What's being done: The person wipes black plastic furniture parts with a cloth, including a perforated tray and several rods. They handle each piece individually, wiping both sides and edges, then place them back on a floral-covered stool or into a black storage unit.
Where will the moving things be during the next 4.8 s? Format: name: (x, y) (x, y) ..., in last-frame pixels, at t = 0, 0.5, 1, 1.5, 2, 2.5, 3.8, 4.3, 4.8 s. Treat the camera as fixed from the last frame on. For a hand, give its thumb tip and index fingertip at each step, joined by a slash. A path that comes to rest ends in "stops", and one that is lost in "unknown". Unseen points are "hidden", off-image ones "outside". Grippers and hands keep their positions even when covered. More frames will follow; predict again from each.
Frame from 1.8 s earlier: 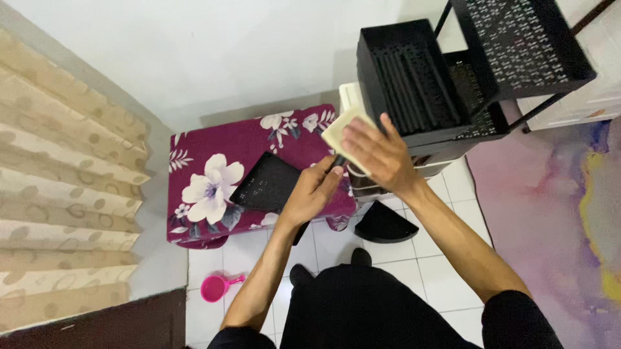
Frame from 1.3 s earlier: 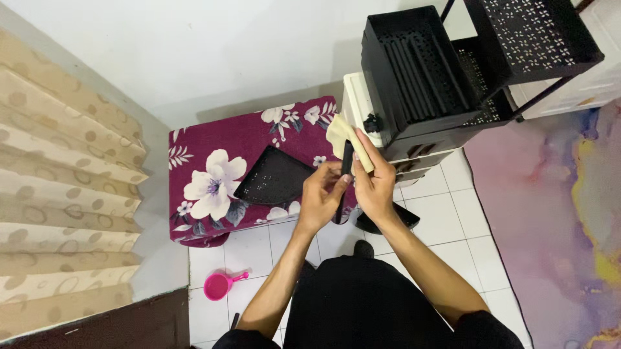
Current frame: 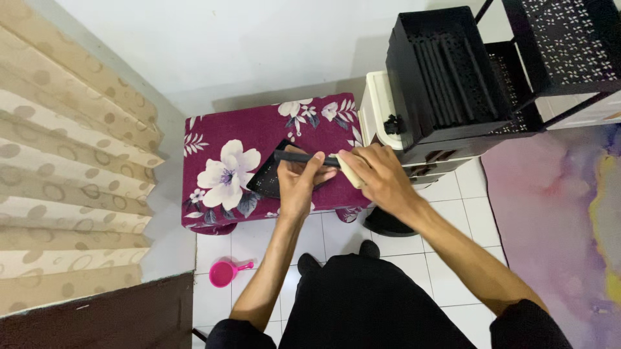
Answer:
pale yellow cloth: (349, 169) (339, 149) (426, 102) (362, 125) (361, 142) (467, 114) stops
black plastic rod: (330, 161) (377, 133) (368, 123) (359, 115) (341, 137) (365, 144) (397, 140) (331, 166) (278, 177)
left hand: (319, 150)/(312, 155) (333, 168)/(329, 168) (328, 177)/(335, 183) (337, 137)/(336, 133) (310, 131)/(316, 126) (327, 126)/(334, 127) (400, 139)/(394, 129) (335, 167)/(333, 156) (266, 182)/(268, 175)
right hand: (355, 177)/(342, 152) (337, 174)/(327, 161) (437, 103)/(445, 83) (365, 133)/(368, 100) (375, 156)/(362, 143) (478, 129)/(482, 100) (434, 176)/(427, 164) (343, 170)/(329, 161) (290, 182)/(285, 167)

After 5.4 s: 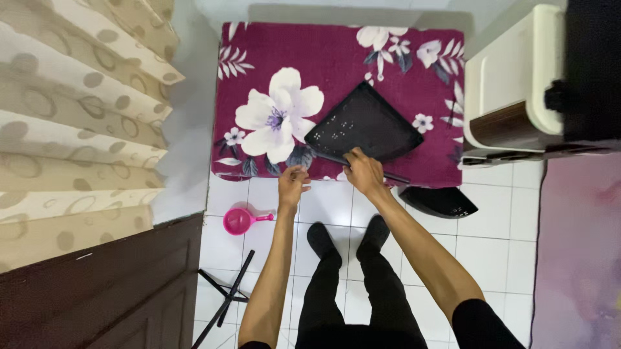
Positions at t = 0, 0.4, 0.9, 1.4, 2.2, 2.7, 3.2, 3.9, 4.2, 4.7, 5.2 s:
black plastic rod: (359, 166) (361, 157) (367, 190) outside outside outside (368, 123) (281, 134) (299, 116) (297, 116) (315, 120)
black perforated corner tray: (365, 127) (365, 127) (369, 134) (428, 176) (466, 218) (488, 196) (433, 168) (388, 128) (371, 123) (358, 126) (374, 130)
left hand: (304, 171)/(303, 167) (308, 163)/(304, 159) (346, 143)/(322, 124) (417, 235)/(382, 173) (487, 311)/(468, 246) (479, 266)/(458, 210) (336, 185)/(317, 152) (318, 153)/(294, 129) (320, 145)/(299, 123) (316, 144)/(299, 126) (323, 169)/(318, 161)
right hand: (345, 167)/(346, 158) (355, 156)/(351, 153) (375, 188)/(373, 174) (507, 271)/(513, 236) (569, 335)/(577, 297) (567, 320)/(583, 276) (532, 216)/(556, 191) (444, 162)/(474, 142) (413, 154)/(435, 135) (395, 151)/(412, 133) (432, 177)/(439, 164)

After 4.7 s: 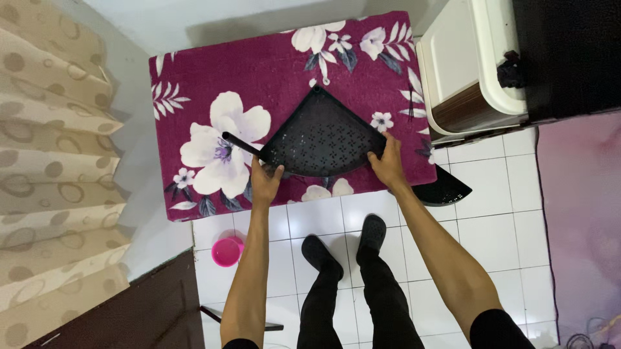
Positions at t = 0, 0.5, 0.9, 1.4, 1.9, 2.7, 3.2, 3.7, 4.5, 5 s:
black plastic rod: (243, 145) (256, 150) stops
left hand: (281, 167)/(259, 150) (291, 195)/(285, 187) (446, 179)/(440, 167) outside outside outside outside outside outside outside
right hand: (370, 154)/(385, 130) (413, 182)/(418, 164) outside outside outside outside outside outside outside outside

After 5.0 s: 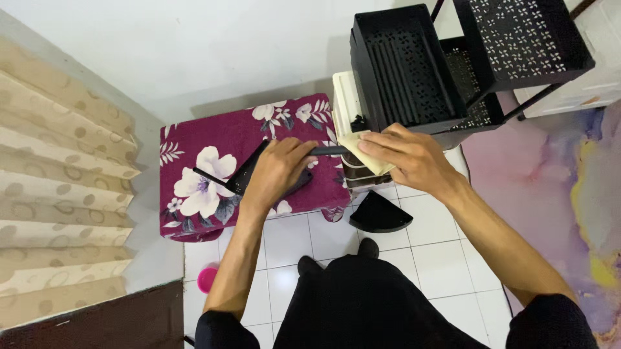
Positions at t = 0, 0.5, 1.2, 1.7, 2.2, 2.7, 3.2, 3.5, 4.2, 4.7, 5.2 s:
pale yellow cloth: (367, 153) (382, 110) (410, 98) (346, 162) (389, 114) (385, 121) (380, 149) (415, 107) (432, 97) (428, 115) (431, 109)
black plastic rod: (338, 150) (341, 137) (367, 134) (353, 120) (361, 149) (395, 133) (420, 120) (417, 128) (370, 136) (379, 124) (339, 138)
left hand: (315, 160)/(312, 139) (323, 165)/(320, 159) (342, 184)/(346, 182) (343, 182)/(347, 175) (342, 179)/(349, 178) (364, 173)/(365, 171) (392, 161)/(389, 153) (393, 158)/(390, 144) (362, 172)/(356, 166) (372, 169)/(364, 162) (321, 193)/(314, 186)
right hand: (386, 156)/(362, 145) (397, 127)/(388, 109) (414, 110)/(412, 97) (360, 173)/(345, 166) (398, 141)/(395, 116) (398, 136)/(385, 129) (396, 157)/(389, 144) (436, 115)/(428, 100) (455, 106)/(449, 87) (432, 128)/(438, 106) (326, 156)/(323, 152)

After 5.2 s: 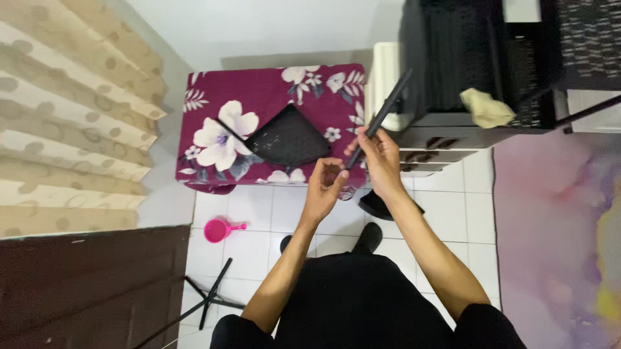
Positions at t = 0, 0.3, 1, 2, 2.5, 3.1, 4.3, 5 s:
black plastic rod: (231, 132) (231, 132) (231, 132) (233, 119) (233, 146) (211, 155) (253, 198) (253, 211)
black plastic rod: (378, 118) (308, 138) (300, 150) (291, 149) (305, 156) (293, 155) (224, 132) (229, 144)
black perforated corner tray: (288, 138) (288, 138) (288, 138) (290, 129) (295, 135) (285, 132) (292, 140) (296, 159)
left hand: (345, 172)/(340, 163) (267, 178)/(265, 174) (299, 157)/(299, 157) (283, 159)/(279, 139) (291, 163)/(288, 158) (285, 160)/(277, 158) (220, 140)/(221, 123) (227, 147)/(229, 149)
right hand: (361, 134)/(357, 130) (305, 161)/(307, 159) (301, 165)/(303, 161) (302, 154)/(302, 151) (291, 158)/(290, 152) (284, 136)/(311, 104) (296, 141)/(319, 105) (298, 160)/(315, 123)

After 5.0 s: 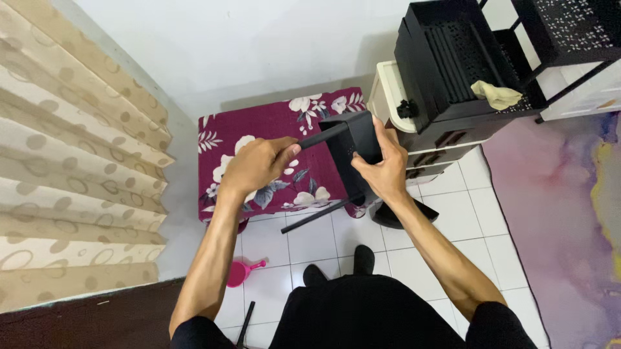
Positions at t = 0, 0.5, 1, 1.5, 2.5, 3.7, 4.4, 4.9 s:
pale yellow cloth: (496, 95) (496, 95) (496, 95) (496, 95) (490, 100) (489, 58) (375, 130) (380, 131)
black plastic rod: (314, 216) (310, 216) (270, 232) (267, 219) (308, 188) (326, 192) (319, 201) (313, 194)
black plastic rod: (296, 146) (285, 151) (283, 104) (262, 73) (349, 48) (377, 42) (349, 51) (363, 49)
black perforated corner tray: (354, 155) (351, 155) (340, 153) (325, 146) (378, 125) (408, 125) (392, 129) (393, 135)
left hand: (299, 148)/(293, 154) (308, 149)/(294, 148) (344, 187)/(333, 171) (319, 176)/(322, 180) (366, 131)/(370, 138) (396, 137)/(397, 147) (364, 139)/(372, 142) (359, 141)/(363, 156)
right hand: (357, 155)/(374, 115) (353, 154)/(372, 117) (353, 130)/(370, 103) (338, 157)/(338, 135) (506, 100)/(509, 116) (493, 84)/(512, 67) (399, 135)/(389, 127) (394, 137)/(385, 128)

